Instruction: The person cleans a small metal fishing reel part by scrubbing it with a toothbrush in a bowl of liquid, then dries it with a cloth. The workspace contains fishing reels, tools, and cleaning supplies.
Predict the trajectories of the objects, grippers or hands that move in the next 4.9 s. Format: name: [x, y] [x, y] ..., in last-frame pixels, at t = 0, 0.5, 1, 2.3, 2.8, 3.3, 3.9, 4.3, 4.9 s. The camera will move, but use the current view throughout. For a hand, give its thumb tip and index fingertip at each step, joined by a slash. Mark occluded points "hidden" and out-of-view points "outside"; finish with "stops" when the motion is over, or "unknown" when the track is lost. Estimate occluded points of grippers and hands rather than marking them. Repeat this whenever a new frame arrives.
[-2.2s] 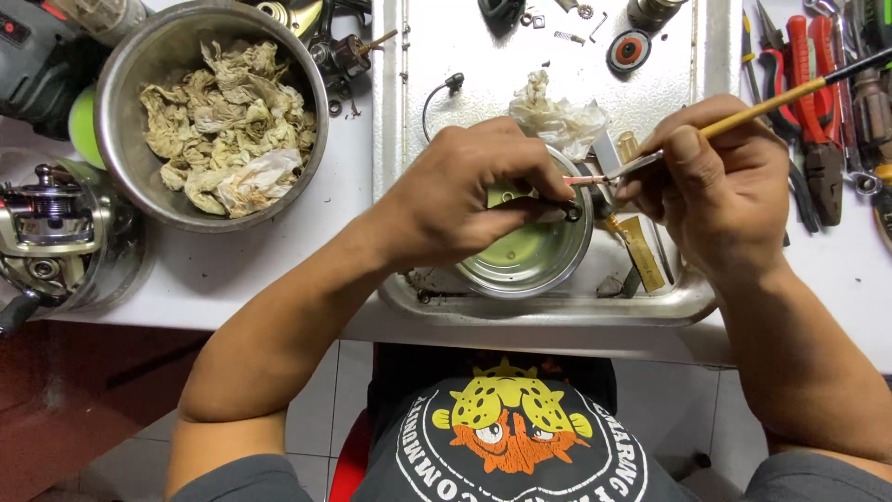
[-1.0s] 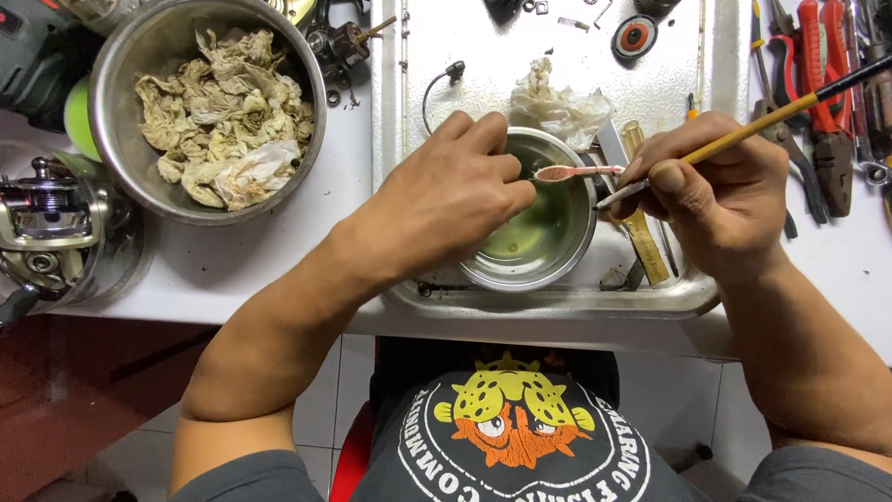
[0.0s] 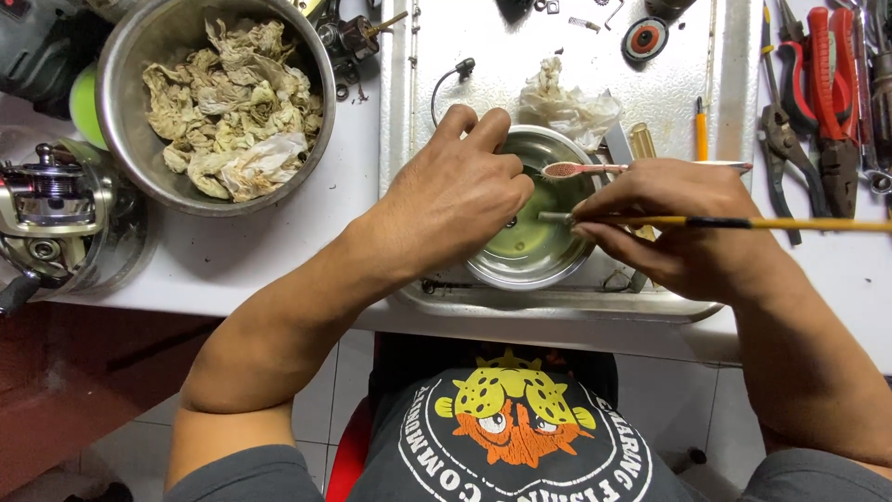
long yellow-handled paintbrush: [725, 222] [703, 271] [703, 275] [707, 251] stops
left hand: [509, 194]/[490, 207] [515, 200]/[491, 208] [515, 202]/[491, 208] [524, 200]/[499, 203] [524, 205]/[500, 206] [525, 203]/[501, 206] [523, 197]/[500, 207] stops
right hand: [578, 234]/[579, 215] [544, 236]/[539, 221] [544, 236]/[535, 219] [547, 221]/[535, 219] [545, 225]/[537, 220] [543, 222]/[536, 221] [545, 222]/[539, 221] [545, 228]/[535, 222] [549, 228]/[536, 219]

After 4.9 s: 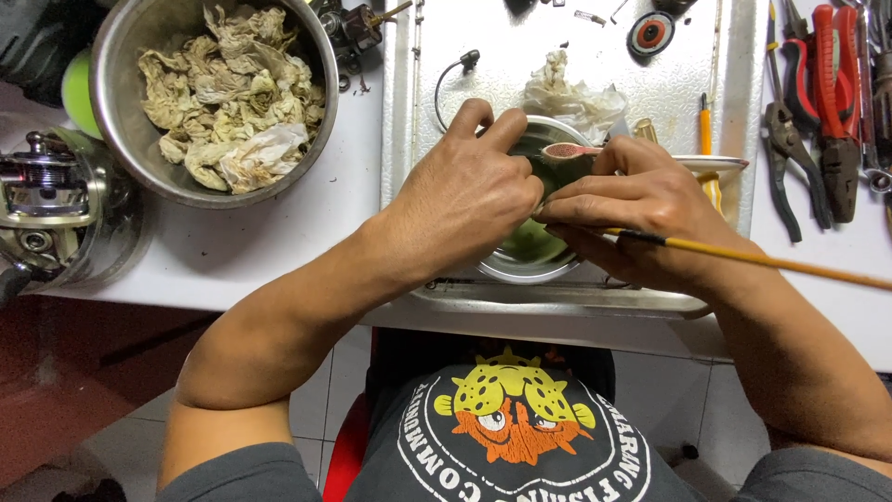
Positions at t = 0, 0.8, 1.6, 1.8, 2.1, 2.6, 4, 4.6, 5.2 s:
long yellow-handled paintbrush: [718, 251] [721, 229] [722, 227] [728, 215] [724, 225] [716, 237] [716, 244] [719, 227] [718, 226]
left hand: [522, 192]/[503, 202] [515, 185]/[506, 197] [518, 199]/[505, 204] [526, 207]/[499, 206] [521, 192]/[487, 210] stops
right hand: [553, 223]/[540, 214] [560, 226]/[561, 223] [558, 214]/[558, 205] [566, 215]/[569, 206] [562, 213]/[564, 206] [555, 210]/[555, 204] [552, 212]/[548, 208] [557, 212]/[557, 207] [558, 213]/[557, 206]

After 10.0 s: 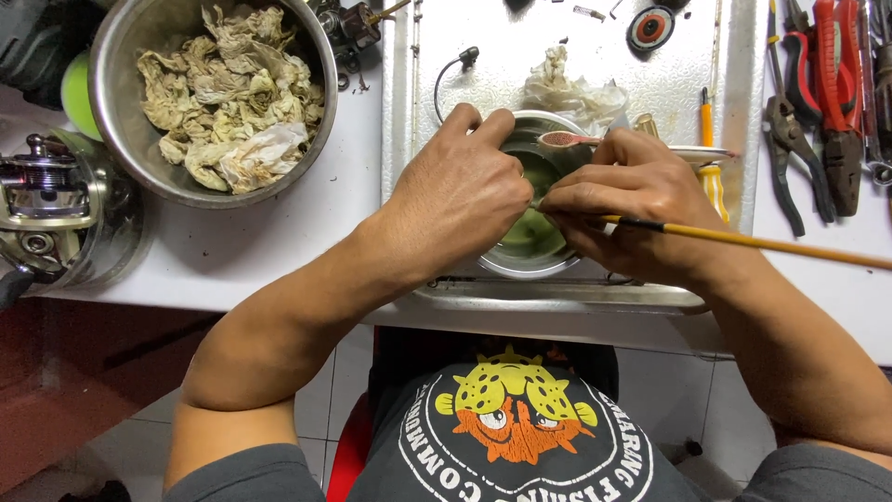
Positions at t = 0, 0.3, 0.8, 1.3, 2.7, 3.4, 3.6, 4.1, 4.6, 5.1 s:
long yellow-handled paintbrush: [716, 237] [716, 240] [746, 171] [756, 215] [734, 280] [771, 182] [766, 187] [762, 188] [752, 187] [764, 192]
small black metal reel part: hidden hidden [538, 204] [565, 220] [551, 221] [551, 187] [551, 177] [576, 170] [568, 165] [568, 135]
left hand: [513, 190]/[484, 212] [513, 192]/[483, 212] [525, 197]/[503, 208] [545, 194]/[534, 213] [543, 203]/[523, 191] [520, 192]/[512, 179] [536, 169]/[515, 155] [553, 166]/[537, 152] [562, 153]/[540, 142] [558, 129]/[540, 108]
right hand: [550, 211]/[543, 206] [550, 210]/[544, 207] [615, 186]/[595, 192] [604, 210]/[596, 219] [582, 231]/[572, 213] [638, 171]/[613, 164] stops

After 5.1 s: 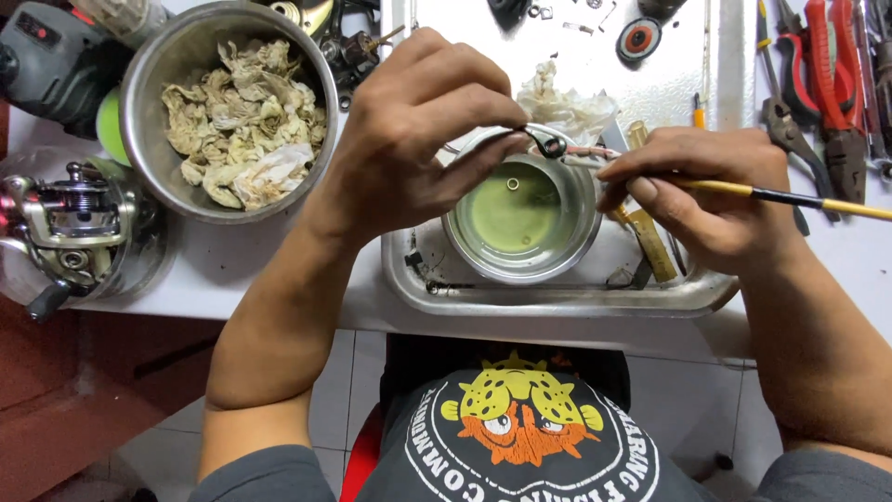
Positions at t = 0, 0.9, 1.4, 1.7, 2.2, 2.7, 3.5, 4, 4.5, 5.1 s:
long yellow-handled paintbrush: [742, 190] [764, 121] [821, 71] [768, 33] [650, 69] [628, 55] stops
small black metal reel part: [546, 142] [564, 150] [561, 154] [560, 168] [549, 157] [546, 150] [543, 106] [537, 109] [554, 92] [549, 98]
crumpled white tissue: [564, 107] [564, 107] [564, 107] [564, 107] [564, 107] [564, 107] [591, 61] [562, 119] [561, 116] [533, 95]
left hand: [536, 136]/[518, 118] [541, 155]/[533, 154] [541, 158]/[524, 144] [539, 175]/[520, 166] [530, 168]/[513, 154] [524, 154]/[506, 153] [520, 112]/[499, 99] [529, 104]/[508, 117] [546, 119]/[523, 43] [510, 115]/[513, 62]
right hand: [626, 174]/[599, 169] [693, 138]/[653, 145] [765, 83]/[753, 115] [719, 85]/[767, 112] [692, 113]/[728, 99] [679, 95]/[709, 59] [621, 83]/[629, 71] [561, 144]/[589, 103] [578, 91]/[578, 70] [574, 117]/[581, 84]

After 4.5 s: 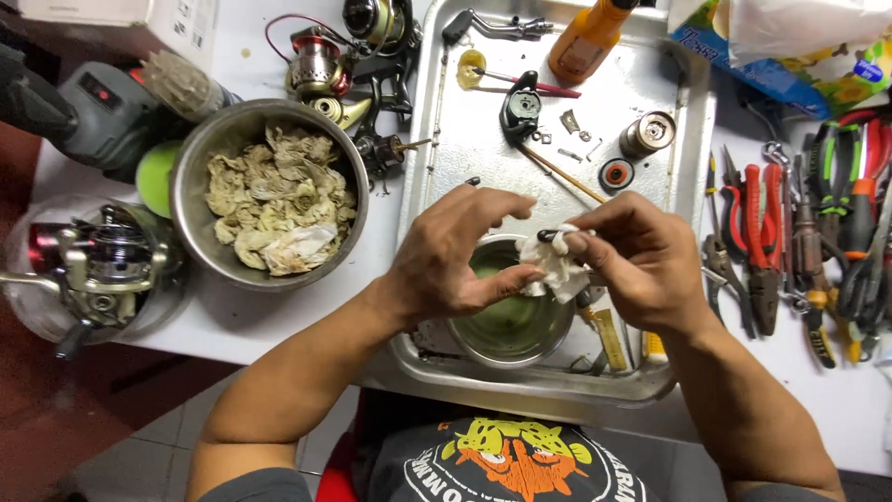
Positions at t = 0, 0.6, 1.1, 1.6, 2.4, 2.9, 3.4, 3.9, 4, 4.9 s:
small black metal reel part: [551, 236] [548, 254] hidden hidden [541, 267] [545, 268] [550, 270] [554, 272] [549, 264] [556, 253]
crumpled white tissue: [555, 264] [537, 251] [541, 266] [536, 266] [529, 273] [532, 281] [533, 290] [538, 284] stops
left hand: [543, 269]/[533, 211] [518, 269]/[524, 227] [526, 267]/[523, 255] [533, 279]/[533, 250] [525, 270]/[522, 250] [537, 277]/[523, 257] [538, 282]/[523, 265] [535, 273]/[530, 242] [533, 265]/[533, 234] [523, 266]/[532, 233]
right hand: [570, 241]/[571, 223] [564, 263]/[573, 246] [549, 274]/[553, 263] [558, 277]/[559, 264] [562, 279]/[560, 253] [549, 278]/[555, 260] [554, 275]/[555, 264] [560, 255]/[559, 239] [562, 259]/[567, 236] [575, 270]/[564, 247]

